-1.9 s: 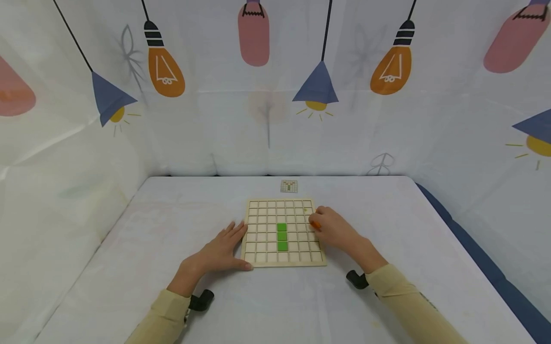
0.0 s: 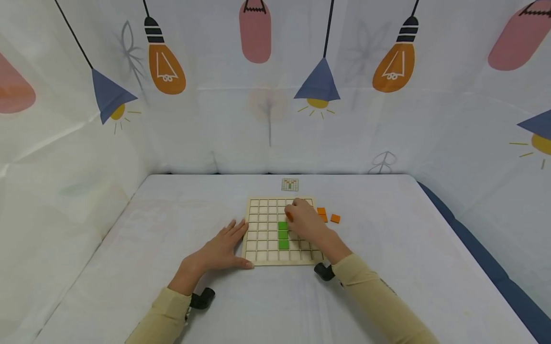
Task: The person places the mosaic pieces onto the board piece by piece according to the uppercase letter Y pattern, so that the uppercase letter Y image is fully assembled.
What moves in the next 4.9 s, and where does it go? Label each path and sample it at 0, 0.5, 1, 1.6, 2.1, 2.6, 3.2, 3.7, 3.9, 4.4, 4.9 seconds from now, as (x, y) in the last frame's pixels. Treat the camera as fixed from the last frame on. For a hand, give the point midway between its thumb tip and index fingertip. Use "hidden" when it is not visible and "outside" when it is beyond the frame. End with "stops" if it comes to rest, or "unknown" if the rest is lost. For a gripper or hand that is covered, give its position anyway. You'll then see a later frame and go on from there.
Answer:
orange square mosaic tile: (289, 216) (284, 213) (277, 212) (272, 211) (268, 209) (265, 207) stops
right hand: (288, 219) (283, 216) (275, 214) (271, 215) (267, 213) (265, 212) (262, 212) (259, 211) (259, 210) (260, 211) (263, 213)

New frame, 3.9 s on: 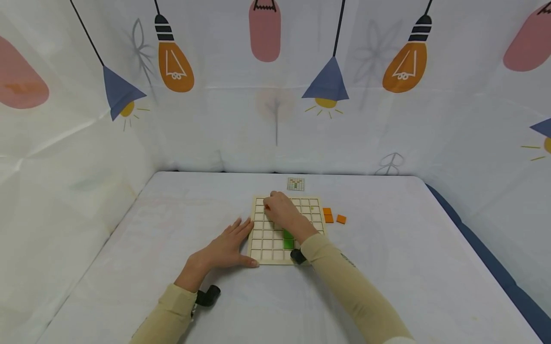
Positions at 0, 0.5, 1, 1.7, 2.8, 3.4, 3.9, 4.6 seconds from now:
right hand: (265, 210) (266, 210) (269, 212) (270, 210) (282, 210) (295, 211) (305, 213) (322, 215)

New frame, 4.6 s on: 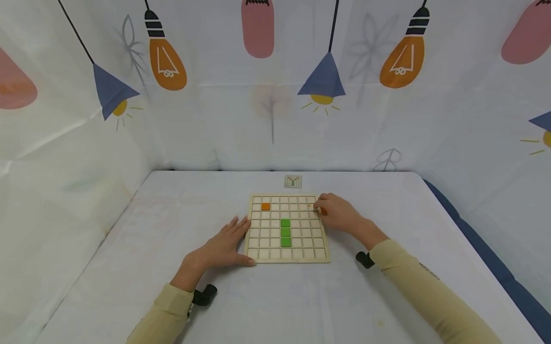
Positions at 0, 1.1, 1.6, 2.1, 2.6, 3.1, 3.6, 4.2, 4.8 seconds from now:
orange square mosaic tile: (323, 210) (324, 208) (324, 208) (326, 208) (326, 208) (324, 206) (317, 205) (310, 205) (300, 207)
right hand: (319, 213) (324, 210) (327, 209) (328, 212) (328, 211) (324, 209) (318, 208) (311, 209) (300, 211)

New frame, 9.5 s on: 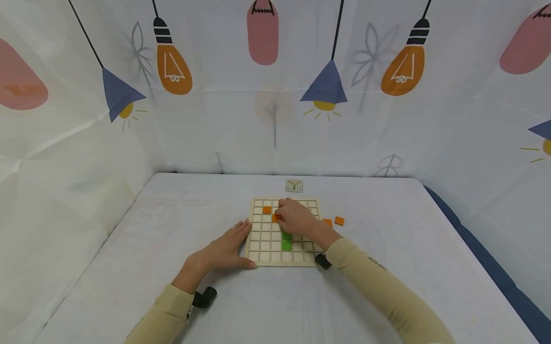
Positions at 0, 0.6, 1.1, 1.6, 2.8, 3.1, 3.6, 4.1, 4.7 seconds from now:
right hand: (277, 221) (286, 223) (295, 219) (306, 218) (331, 224) stops

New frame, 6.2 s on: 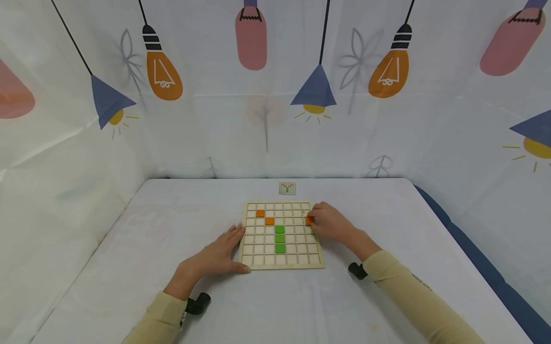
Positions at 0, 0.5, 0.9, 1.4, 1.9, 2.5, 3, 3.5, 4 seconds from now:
orange square mosaic tile: (309, 221) (302, 221) (298, 221) (291, 221) stops
right hand: (311, 224) (303, 224) (299, 223) (293, 223) (291, 223) (290, 223) (290, 223) (291, 224) (294, 226)

